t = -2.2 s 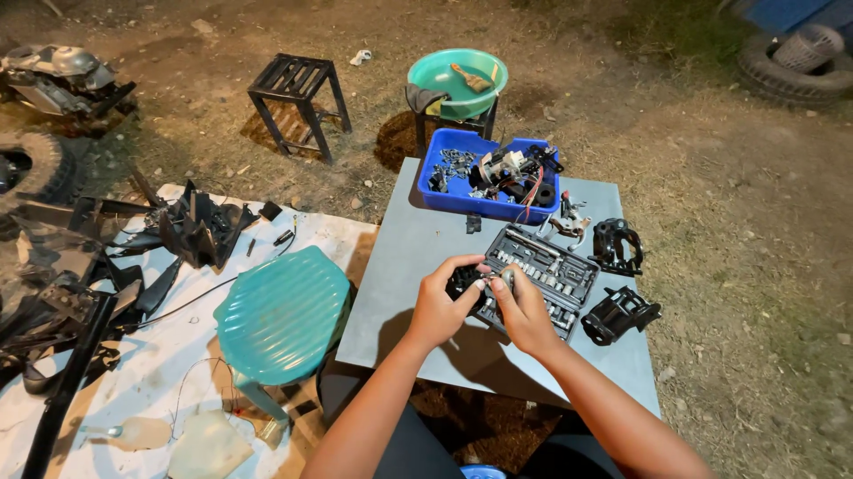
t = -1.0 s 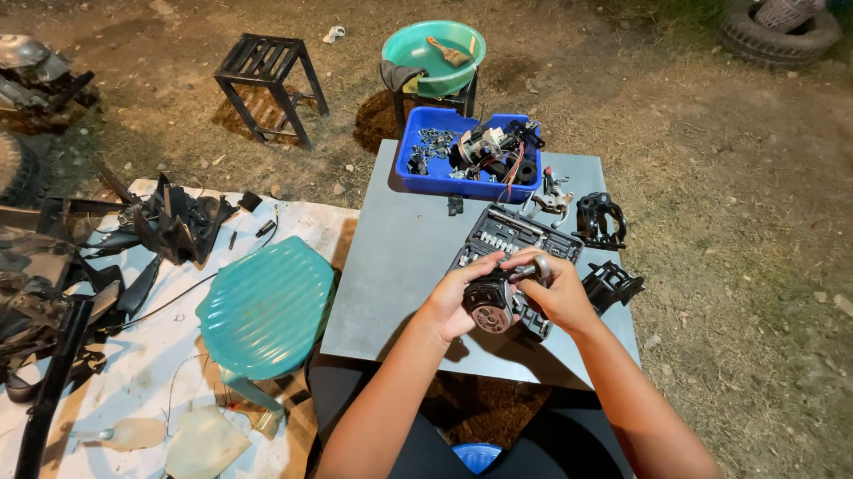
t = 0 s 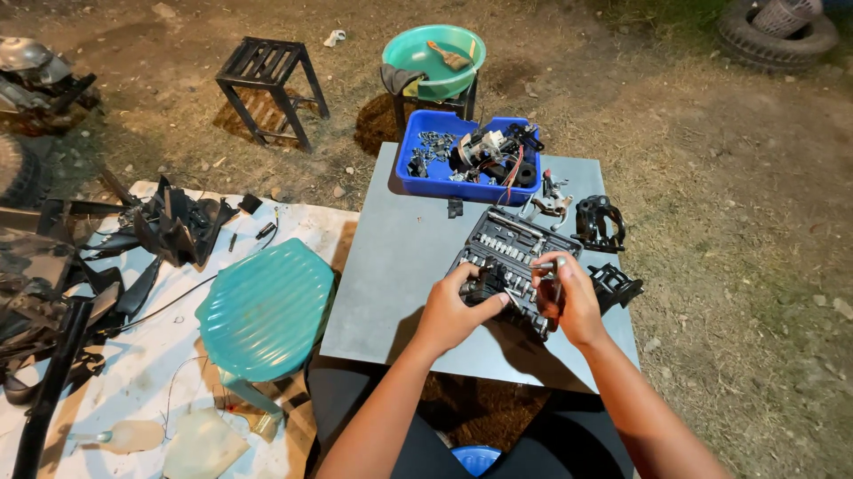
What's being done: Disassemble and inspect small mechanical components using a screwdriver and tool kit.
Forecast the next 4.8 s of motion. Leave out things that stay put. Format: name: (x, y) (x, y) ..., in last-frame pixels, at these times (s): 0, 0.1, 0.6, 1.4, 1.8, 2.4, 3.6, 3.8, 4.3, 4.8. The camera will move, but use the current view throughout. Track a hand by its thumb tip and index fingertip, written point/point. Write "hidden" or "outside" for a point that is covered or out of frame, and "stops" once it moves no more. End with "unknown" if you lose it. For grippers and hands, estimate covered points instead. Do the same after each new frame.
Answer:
ratchet wrench with red and black handle: (557, 277) (557, 277) (534, 281) (526, 285) (525, 322) (517, 332) (542, 338) stops
right hand: (558, 270)/(540, 263) (559, 268)/(540, 264) (529, 282)/(525, 269) (522, 284)/(519, 268) (529, 281)/(518, 280) (528, 280)/(511, 291) (534, 281)/(522, 311) stops

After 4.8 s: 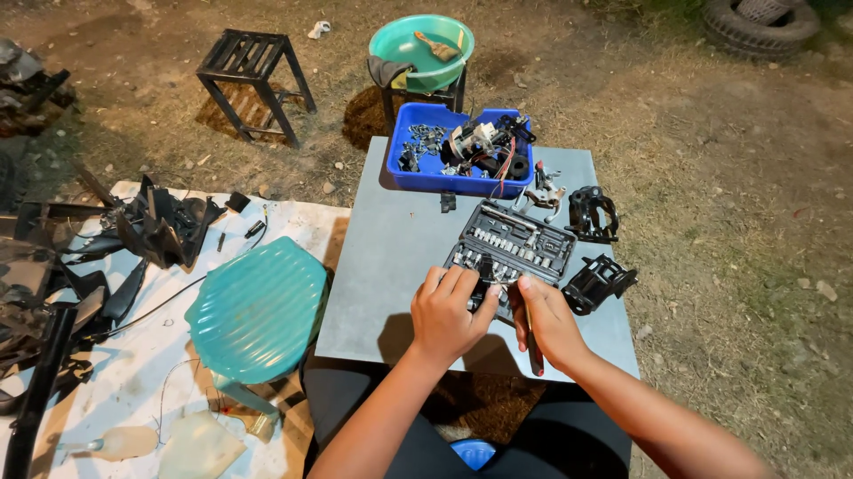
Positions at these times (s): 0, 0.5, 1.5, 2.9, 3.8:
ratchet wrench with red and black handle: (530, 331) (523, 326) (523, 304) (516, 309) (522, 327)
left hand: (495, 288)/(477, 284) (493, 282)/(483, 266) (496, 277)/(494, 266) stops
right hand: (525, 279)/(515, 307) (522, 271)/(511, 298) (523, 270)/(519, 288) (514, 284)/(511, 294) (523, 268)/(509, 297)

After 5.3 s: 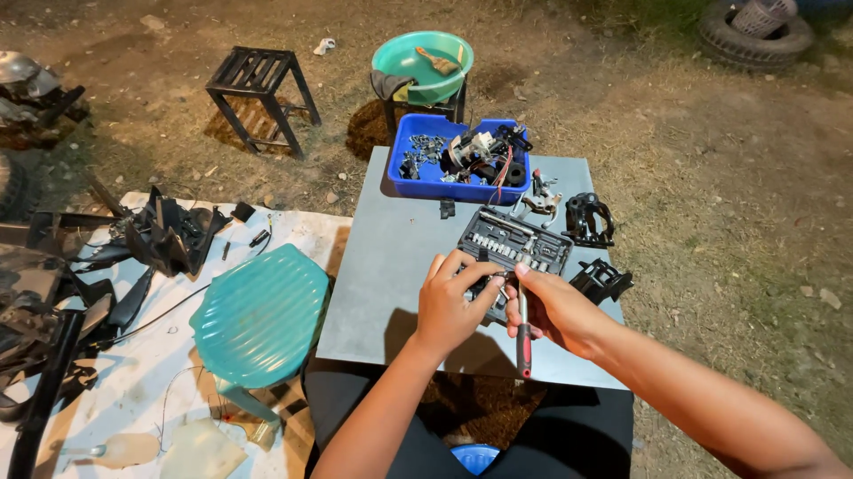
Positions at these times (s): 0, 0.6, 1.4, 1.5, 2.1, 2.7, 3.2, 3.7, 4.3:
ratchet wrench with red and black handle: (522, 326) (516, 318) (525, 327) (519, 323) (513, 318) (518, 324) (515, 278) (516, 284) (516, 322)
right hand: (522, 264)/(513, 295) (513, 284)/(508, 294) (524, 266)/(514, 298) (519, 267)/(512, 293) (508, 260)/(502, 290) (513, 268)/(505, 297) (505, 292)/(507, 271) (509, 286)/(510, 284) (510, 274)/(507, 298)

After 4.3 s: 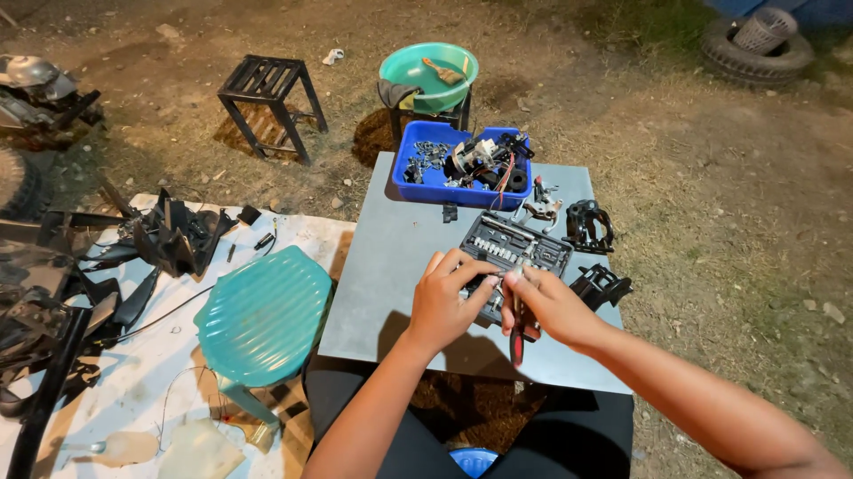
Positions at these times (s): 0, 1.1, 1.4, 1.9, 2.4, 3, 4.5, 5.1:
black mechanical assembly with round metal end: (475, 286) (477, 282) (475, 281) (476, 284) (484, 281) (485, 280) (464, 284) (398, 264)
ratchet wrench with red and black handle: (517, 319) (518, 278) (514, 322) (510, 324) (525, 277) (521, 327) (506, 273) (475, 247)
left hand: (492, 280)/(494, 272) (496, 276)/(494, 267) (493, 275)/(494, 268) (495, 279)/(493, 272) (505, 281)/(504, 265) (502, 281)/(502, 262) (460, 276)/(463, 262) (408, 258)/(400, 261)
right hand: (512, 273)/(509, 296) (506, 292)/(510, 278) (513, 262)/(505, 290) (509, 276)/(502, 294) (515, 292)/(519, 272) (523, 271)/(509, 298) (480, 278)/(486, 269) (465, 245)/(468, 250)

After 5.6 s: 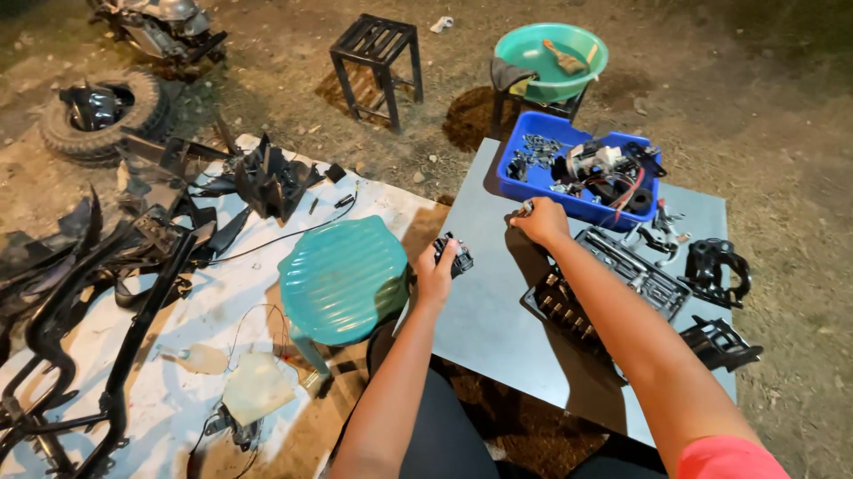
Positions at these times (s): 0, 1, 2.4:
black mechanical assembly with round metal end: (453, 255) (474, 260) (486, 247)
ratchet wrench with red and black handle: (525, 210) (528, 226) (561, 264)
left hand: (453, 242)/(459, 246) (479, 235)/(473, 240) (497, 264)/(472, 223)
right hand: (509, 223)/(520, 217) (522, 232)/(526, 231) (560, 225)/(545, 224)

